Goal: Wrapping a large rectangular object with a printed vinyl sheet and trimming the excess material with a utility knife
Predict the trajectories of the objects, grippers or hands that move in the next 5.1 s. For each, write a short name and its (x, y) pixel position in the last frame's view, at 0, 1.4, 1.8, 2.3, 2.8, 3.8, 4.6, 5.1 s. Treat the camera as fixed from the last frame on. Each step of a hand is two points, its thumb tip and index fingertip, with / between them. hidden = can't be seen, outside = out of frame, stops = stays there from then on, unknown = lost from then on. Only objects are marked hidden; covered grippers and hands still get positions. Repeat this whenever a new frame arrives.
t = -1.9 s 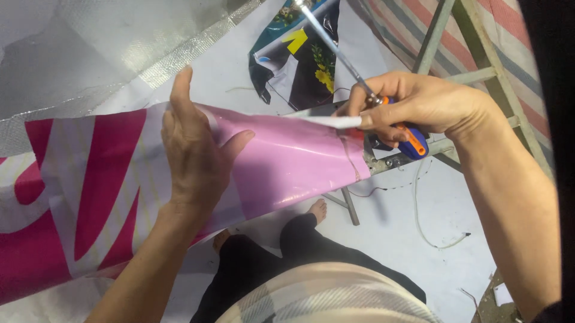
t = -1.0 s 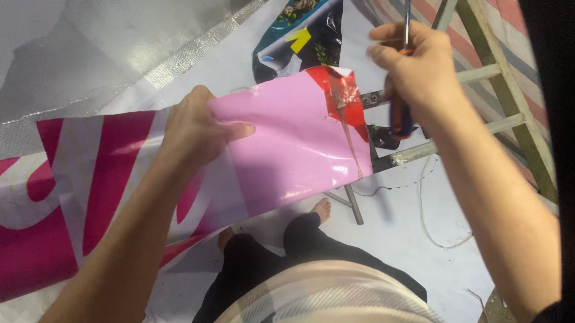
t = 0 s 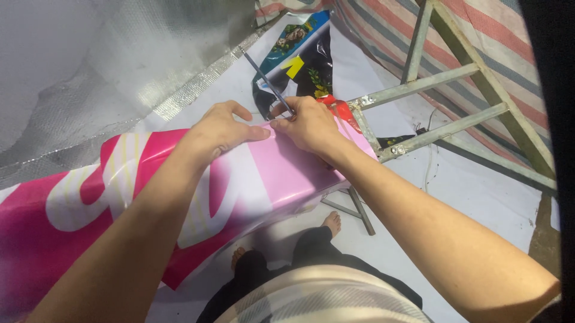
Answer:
screwdriver with blue and orange handle: (287, 107) (423, 169) (328, 142) (300, 120) (289, 113) stops
small silver screw: hidden hidden hidden hidden hidden (240, 134) (268, 125) hidden
left hand: (267, 135)/(250, 121) (270, 133)/(265, 131) (267, 129)/(263, 125) (259, 128)/(261, 125) (257, 126)/(260, 125) (237, 122)/(247, 117) (259, 126)/(265, 115) (262, 129)/(271, 121)
right hand: (276, 123)/(271, 113) (397, 163)/(389, 158) (309, 152)/(308, 133) (289, 135)/(282, 119) (275, 129)/(271, 120) stops

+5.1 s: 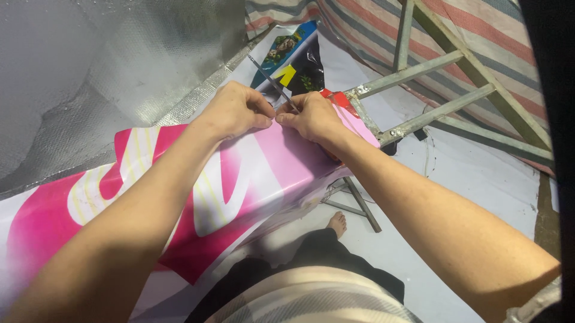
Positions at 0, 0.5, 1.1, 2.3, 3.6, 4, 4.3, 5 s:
left hand: (267, 121)/(274, 113) (270, 125)/(276, 116) (273, 127)/(271, 114) (270, 122)/(267, 118) (269, 124)/(269, 127) (270, 126)/(271, 122) (274, 124)/(265, 114) (270, 120)/(266, 117)

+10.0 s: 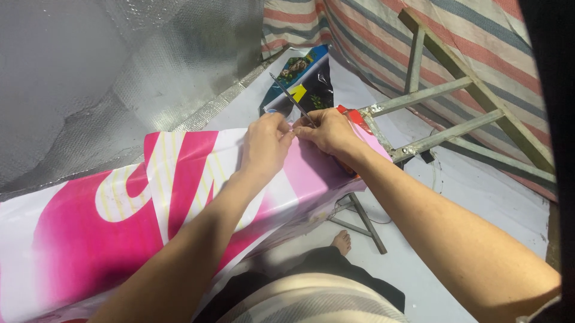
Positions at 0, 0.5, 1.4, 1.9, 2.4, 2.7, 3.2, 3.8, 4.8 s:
screwdriver with blue and orange handle: (305, 115) (306, 116) (305, 116) (305, 116) (305, 115) (305, 115) (305, 116) (304, 117) (319, 107)
right hand: (296, 132)/(296, 126) (296, 133)/(296, 127) (296, 132)/(295, 126) (296, 132)/(295, 126) (296, 132)/(295, 126) (296, 132)/(294, 126) (295, 131)/(295, 126) (295, 131)/(294, 126) (310, 122)/(307, 112)

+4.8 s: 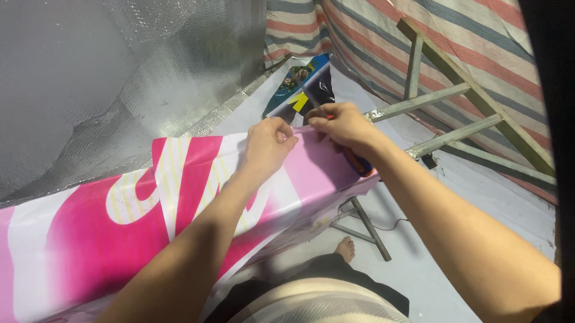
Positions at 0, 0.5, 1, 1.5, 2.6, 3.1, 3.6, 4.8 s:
screwdriver with blue and orange handle: (322, 112) (380, 127) (378, 129) (379, 128) (377, 132) (378, 131) (378, 130) (290, 176)
left hand: (292, 139)/(292, 135) (292, 140)/(290, 137) (288, 140)/(290, 135) (289, 141)/(290, 135) (291, 138)/(291, 137) (295, 139)/(291, 134) (294, 138)/(290, 135) (248, 143)/(250, 138)
right hand: (313, 126)/(310, 117) (370, 135)/(373, 128) (372, 139)/(374, 132) (374, 138)/(375, 132) (374, 140)/(374, 131) (373, 140)/(375, 130) (373, 141)/(374, 130) (293, 192)/(293, 169)

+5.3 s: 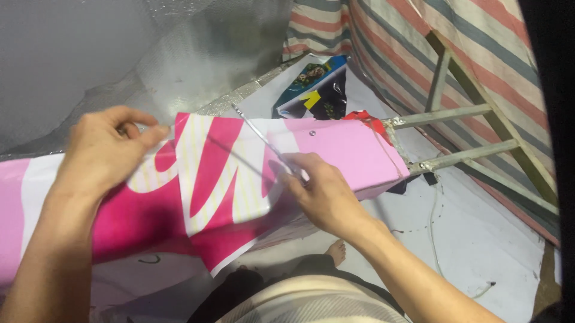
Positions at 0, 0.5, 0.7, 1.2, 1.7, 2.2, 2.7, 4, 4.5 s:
screwdriver with blue and orange handle: (286, 163) (239, 145) (220, 127) (193, 128) (192, 140) (213, 156) hidden (202, 252) (205, 276)
left hand: (161, 130)/(157, 127) (167, 154)/(164, 150) (166, 157)/(167, 152) (163, 153)/(167, 147) (176, 149)/(179, 142) (178, 151)/(177, 157) (183, 149)/(179, 156) (196, 159)/(185, 156) (197, 153)/(184, 159)
right hand: (282, 174)/(280, 159) (230, 151)/(225, 138) (220, 139)/(210, 115) (198, 144)/(192, 128) (191, 157)/(191, 152) (216, 176)/(202, 177) (223, 272)/(220, 257) (215, 262)/(208, 247) (226, 282)/(195, 264)

